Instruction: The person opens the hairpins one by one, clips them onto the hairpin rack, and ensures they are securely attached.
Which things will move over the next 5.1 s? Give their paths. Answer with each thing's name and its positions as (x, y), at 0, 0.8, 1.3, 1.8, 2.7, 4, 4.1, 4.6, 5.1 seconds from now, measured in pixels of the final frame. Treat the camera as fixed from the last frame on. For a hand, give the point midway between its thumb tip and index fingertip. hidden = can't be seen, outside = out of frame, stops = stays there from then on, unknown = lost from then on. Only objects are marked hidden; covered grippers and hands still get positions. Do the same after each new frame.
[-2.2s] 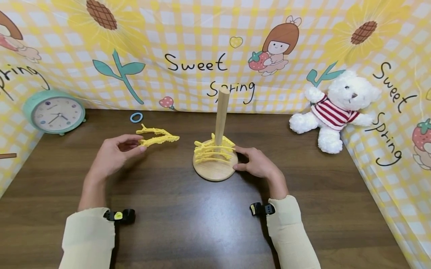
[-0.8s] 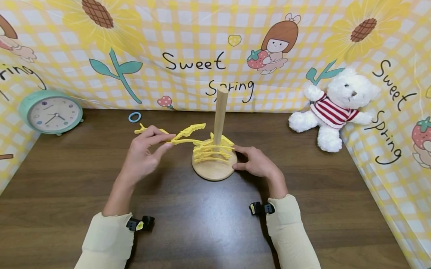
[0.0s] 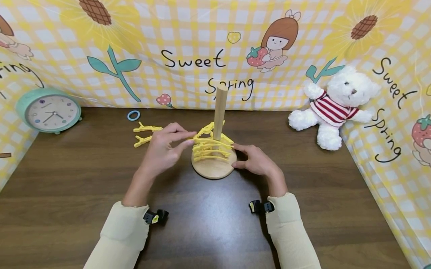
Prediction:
left hand: (188, 139) (197, 139) (197, 140) (196, 142) (191, 141) (137, 126) (134, 126) (130, 130) (130, 136)

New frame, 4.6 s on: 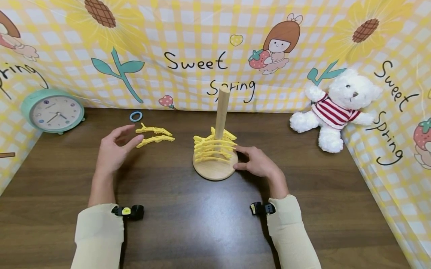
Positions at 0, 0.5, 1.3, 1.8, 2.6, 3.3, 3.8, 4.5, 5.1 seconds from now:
yellow hair clip: (156, 139) (156, 139) (156, 139) (159, 140) (164, 141) (174, 134) (175, 127) (185, 123) (201, 126)
left hand: (133, 131) (132, 137) (135, 142) (138, 143) (145, 143) (153, 136) (154, 128) (163, 128) (179, 130)

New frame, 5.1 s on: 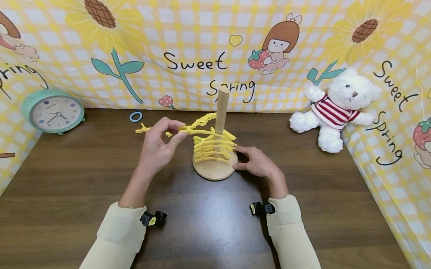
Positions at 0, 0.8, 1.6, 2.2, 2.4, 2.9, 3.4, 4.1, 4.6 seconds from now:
yellow hair clip: (200, 126) (214, 129) (216, 132) stops
left hand: (179, 131) (192, 132) (193, 134) (191, 133) (187, 134) (174, 131) (155, 123) (132, 117) (131, 120)

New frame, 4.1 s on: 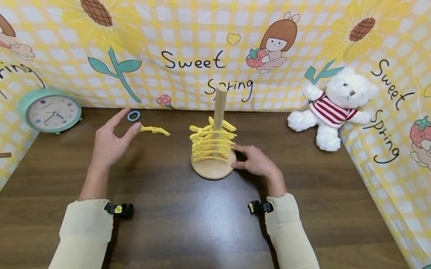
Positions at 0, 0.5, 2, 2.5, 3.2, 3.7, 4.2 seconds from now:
yellow hair clip: (152, 129) (152, 129) (154, 131) (155, 131) (157, 131) (161, 125) (164, 122)
left hand: (129, 116) (129, 119) (138, 130) (139, 130) (139, 131) (141, 127) (141, 125)

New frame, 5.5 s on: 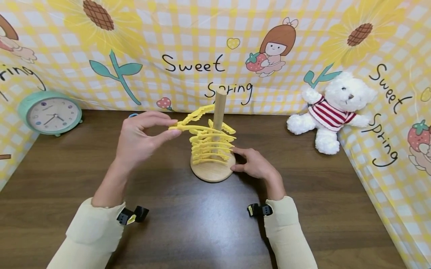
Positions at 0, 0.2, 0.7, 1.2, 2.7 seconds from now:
yellow hair clip: (195, 123) (203, 124) (211, 122) stops
left hand: (170, 129) (178, 129) (190, 127) (192, 125) (183, 128)

